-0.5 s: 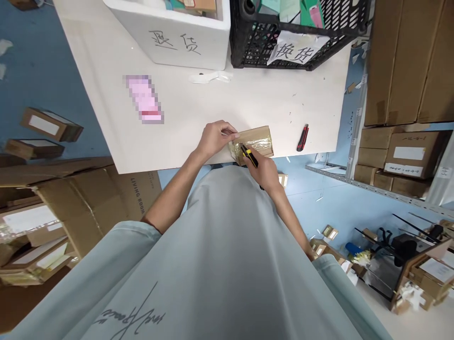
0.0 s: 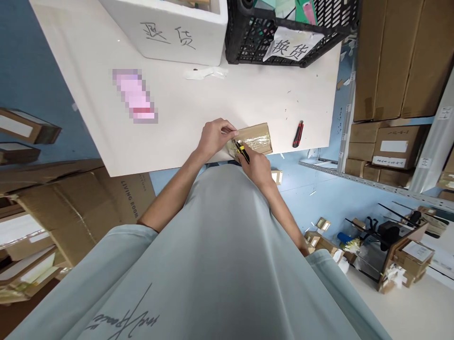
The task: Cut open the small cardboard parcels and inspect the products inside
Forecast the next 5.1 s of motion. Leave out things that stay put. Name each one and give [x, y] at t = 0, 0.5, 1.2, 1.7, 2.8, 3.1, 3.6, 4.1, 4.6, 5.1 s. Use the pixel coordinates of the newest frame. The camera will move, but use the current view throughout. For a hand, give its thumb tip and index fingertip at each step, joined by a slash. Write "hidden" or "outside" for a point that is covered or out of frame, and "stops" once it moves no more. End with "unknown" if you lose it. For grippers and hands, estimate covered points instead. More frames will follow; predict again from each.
yellow and black utility knife: [243, 151] [240, 154] [264, 165] [274, 151] [271, 145] [273, 156] [272, 157] [290, 137] [285, 137] [285, 137]
left hand: [239, 133]/[237, 133] [237, 134]/[237, 134] [236, 134]/[236, 132] [260, 145]/[259, 134] [262, 150]/[266, 142] [264, 149]/[265, 146] [265, 149]/[264, 145] [263, 147]/[259, 137] [235, 152]/[232, 137] [228, 147]/[230, 140]
right hand: [240, 155]/[242, 143] [241, 160]/[243, 149] [261, 167]/[262, 156] [273, 154]/[273, 145] [270, 149]/[272, 140] [274, 161]/[274, 152] [275, 164]/[273, 152] [287, 140]/[291, 134] [277, 140]/[278, 130] [266, 143]/[266, 129]

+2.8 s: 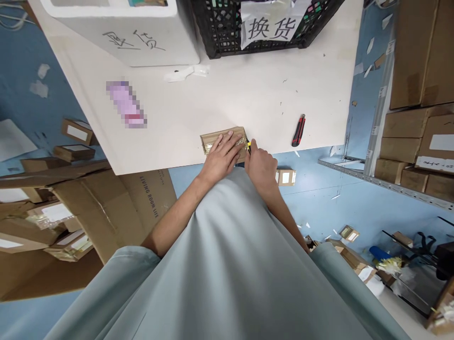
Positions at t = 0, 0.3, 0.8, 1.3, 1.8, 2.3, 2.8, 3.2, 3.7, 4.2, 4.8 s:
small taped cardboard parcel: [223, 144] [227, 145] [226, 145] [226, 143] [228, 143] [228, 144] [218, 143] [204, 144] [216, 127] [215, 122] [215, 134]
yellow and black utility knife: [249, 148] [252, 161] [250, 161] [278, 136] [274, 137] stops
left hand: [238, 154]/[246, 144] [241, 153]/[246, 148] [242, 152]/[245, 147] [235, 151]/[235, 139] [207, 156]/[205, 140] [202, 150]/[207, 142] [206, 149]/[192, 129] [180, 151]/[171, 138] [196, 135]/[193, 126] [181, 139]/[192, 139] [198, 154]/[208, 143]
right hand: [247, 153]/[253, 141] [252, 167]/[256, 155] [253, 169]/[256, 155] [275, 141]/[283, 132] [263, 140]/[269, 128] [244, 145]/[247, 128] [250, 138]/[250, 128] [235, 136]/[232, 135] [239, 128]/[243, 120] [241, 97]/[242, 98] [224, 122]/[232, 104]

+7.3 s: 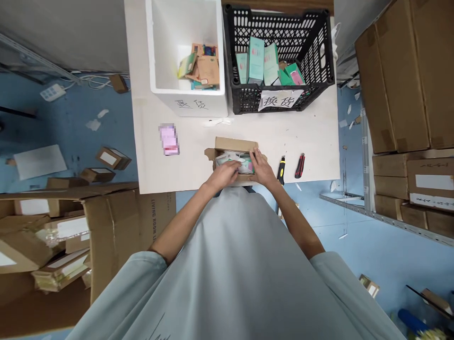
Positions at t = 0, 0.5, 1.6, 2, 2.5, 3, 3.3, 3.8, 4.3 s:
green and pink product box: [241, 165] [245, 164] [246, 154] [232, 131] [215, 105] [211, 115] [222, 103] [237, 115] [234, 98]
left hand: [235, 171]/[242, 165] [236, 165]/[242, 161] [234, 162]/[239, 149] [239, 137]/[227, 124] [206, 102]/[218, 107] [192, 87]/[199, 85] [203, 112]/[199, 108] [216, 135]/[229, 138] [229, 142]/[223, 131]
right hand: [248, 178]/[248, 150] [248, 177]/[248, 149] [244, 168]/[262, 137] [228, 163]/[248, 135] [236, 139]/[238, 126] [248, 142]/[239, 137] [258, 121]/[273, 105] [266, 79]/[256, 71] [243, 97]/[262, 59]

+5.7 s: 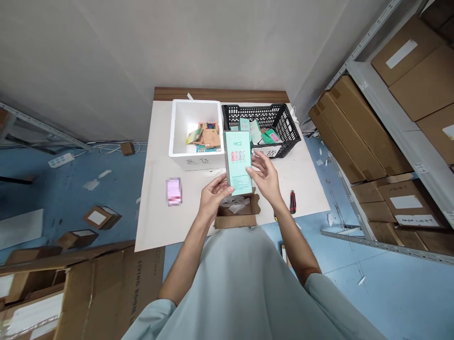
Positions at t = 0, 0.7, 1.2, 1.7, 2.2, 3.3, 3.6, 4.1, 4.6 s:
small taped cardboard parcel: [236, 212] [236, 212] [236, 212] [236, 212] [236, 212] [236, 210] [251, 216] [322, 270] hidden
green and pink product box: [238, 162] [244, 168] [240, 172] [246, 158] [241, 113] [236, 129] stops
left hand: [234, 187]/[227, 174] [237, 187]/[230, 174] [238, 187]/[228, 179] [250, 168]/[244, 164] unknown
right hand: [246, 168]/[250, 150] [249, 171]/[254, 151] [243, 182]/[245, 167] [257, 169]/[253, 161] [249, 122]/[247, 124] [249, 209]/[254, 199] [264, 221]/[270, 210] [336, 295]/[342, 289] outside

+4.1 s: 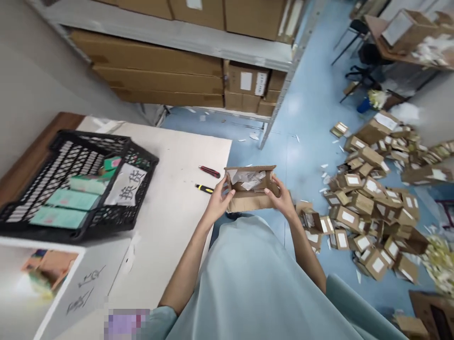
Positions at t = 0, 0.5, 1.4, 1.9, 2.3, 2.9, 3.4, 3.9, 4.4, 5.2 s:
oblong parcel with white labels: hidden hidden hidden outside outside outside outside outside outside [168, 286]
left hand: [235, 189]/[229, 174] [273, 190]/[275, 181] [180, 295]/[180, 290] outside outside outside outside outside outside [200, 290]/[189, 286]
right hand: [266, 188]/[270, 176] [311, 176]/[317, 170] [173, 239]/[171, 234] outside outside outside outside outside outside [188, 296]/[188, 272]

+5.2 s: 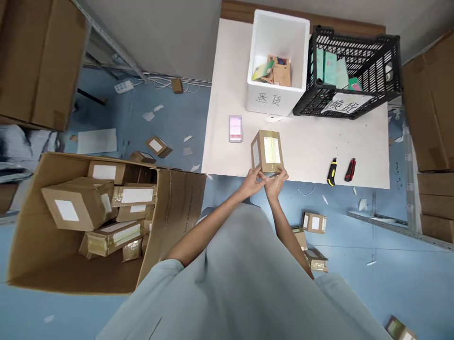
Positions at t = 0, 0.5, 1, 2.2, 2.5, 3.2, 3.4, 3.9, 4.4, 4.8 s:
squarish parcel with yellowish tape: [113, 238] [113, 238] [113, 238] [93, 250] [53, 269] [154, 181] [221, 155] [261, 149] [250, 162] [213, 188]
left hand: [269, 180]/[264, 168] [213, 190]/[215, 186] [132, 260]/[141, 252] [106, 253]/[113, 251] [66, 279]/[80, 271] [176, 203]/[172, 189] [221, 180]/[220, 167] [250, 170]/[250, 158] [243, 180]/[246, 174] [178, 215]/[179, 208]
right hand: [262, 169]/[277, 166] [221, 175]/[228, 165] [123, 236]/[128, 224] [102, 250]/[109, 237] [62, 259]/[89, 250] [189, 197]/[187, 181] [239, 177]/[239, 167] [269, 173]/[265, 170] [254, 175]/[253, 172] [171, 207]/[171, 202]

